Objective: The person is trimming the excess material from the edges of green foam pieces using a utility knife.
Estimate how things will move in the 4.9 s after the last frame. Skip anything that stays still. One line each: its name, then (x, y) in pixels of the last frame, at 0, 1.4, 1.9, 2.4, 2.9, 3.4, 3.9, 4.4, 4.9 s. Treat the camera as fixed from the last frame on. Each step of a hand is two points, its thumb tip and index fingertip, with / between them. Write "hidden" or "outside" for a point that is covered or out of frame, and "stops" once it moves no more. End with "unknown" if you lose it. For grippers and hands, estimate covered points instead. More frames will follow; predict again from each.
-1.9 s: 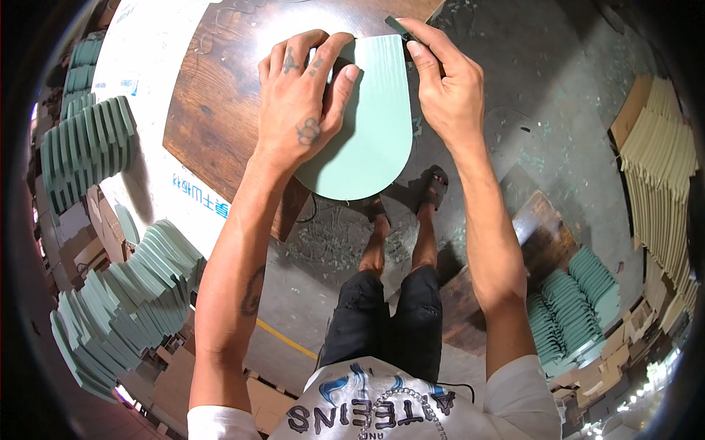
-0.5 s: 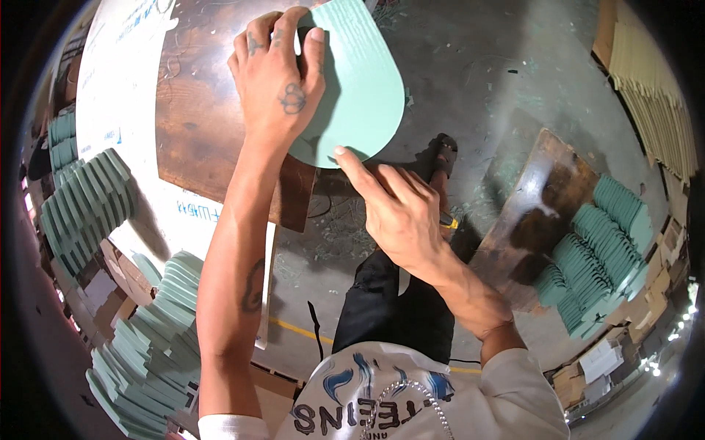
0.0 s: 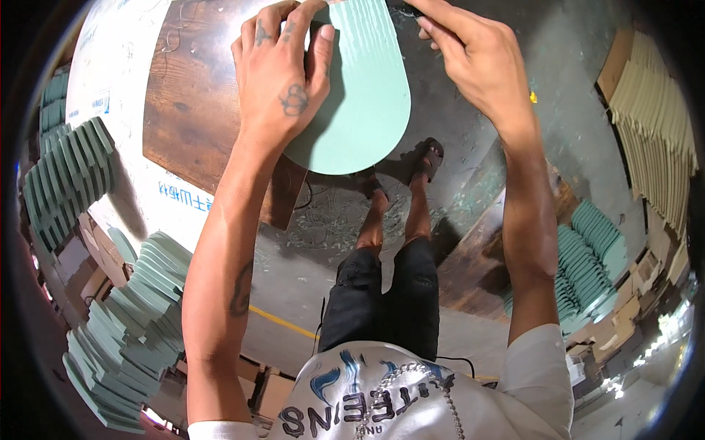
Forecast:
green rounded foam piece: (350, 88) (343, 92) (340, 90) (325, 76) (262, 26) (311, 26) (318, 25) (316, 28) (299, 51)
yellow and black utility knife: (490, 66) hidden (440, 203) (435, 271) (410, 250) (409, 95) (444, 99) (418, 38) (400, 107)
left hand: (328, 31)/(319, 4) (293, 50)/(307, 21) (293, 47)/(302, 19) (354, 183)/(396, 125) outside outside outside (275, 3)/outside (301, 27)/outside
right hand: (439, 32)/(410, 3) (416, 95)/(387, 85) (403, 234)/(372, 243) (447, 245)/(449, 234) (400, 259)/(420, 233) (417, 131)/(423, 84) (451, 135)/(456, 89) (433, 69)/(427, 25) (412, 143)/(413, 93)

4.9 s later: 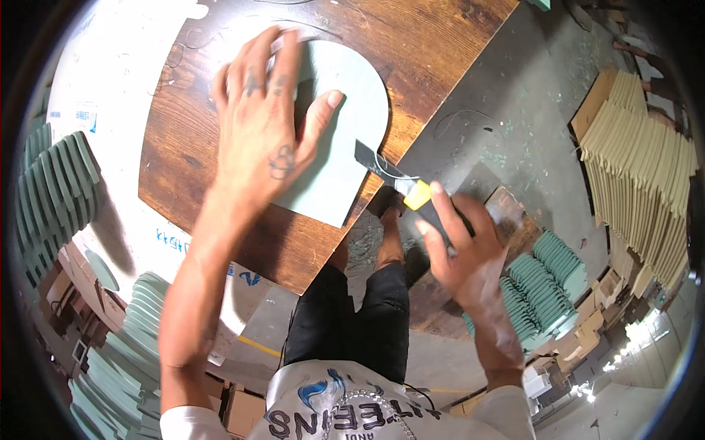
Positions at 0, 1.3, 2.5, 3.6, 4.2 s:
green rounded foam piece: (331, 126) (332, 154) (329, 133) (338, 137) (332, 139)
yellow and black utility knife: (416, 195) (467, 130) (423, 216) (444, 159) (433, 118)
left hand: (336, 99)/(298, 34) (324, 108)/(310, 56) (311, 141)/(268, 92) (309, 143)/(272, 93) (318, 148)/(285, 96)
right hand: (421, 225)/(433, 188) (467, 163)/(482, 119) (422, 250)/(436, 221) (455, 189)/(461, 155) (448, 148)/(448, 111)

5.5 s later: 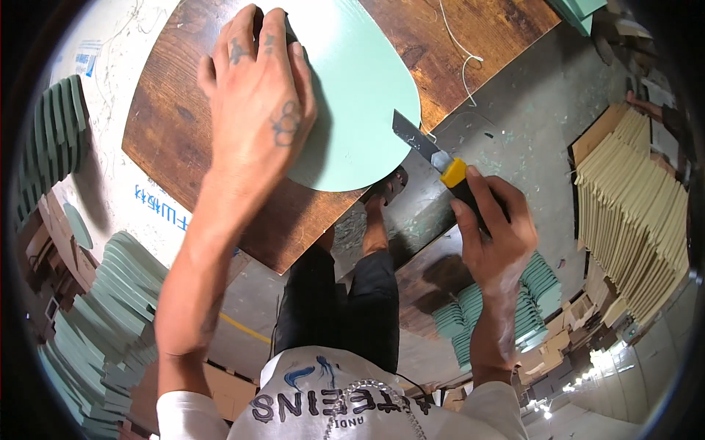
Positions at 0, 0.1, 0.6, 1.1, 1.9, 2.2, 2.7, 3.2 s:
green rounded foam piece: (344, 99) (346, 97) (346, 105) (346, 94) (337, 114) (345, 114) (378, 125) (380, 124)
yellow and black utility knife: (453, 173) (459, 168) (445, 78) (380, 8) (487, 220) (436, 221) (476, 123) (485, 214)
left hand: (294, 51)/(283, 8) (291, 50)/(277, 10) (278, 58)/(279, 12) (294, 57)/(284, 17) (364, 87)/(380, 47) (311, 82)/(305, 31) (384, 100)/(372, 26) (383, 96)/(368, 22)
right hand: (452, 206)/(467, 173) (458, 199)/(472, 167) (464, 110)/(466, 72) (413, 33)/outside (474, 225)/(478, 207) (443, 217)/(430, 215) (466, 126)/(464, 90) (434, 198)/(414, 185)

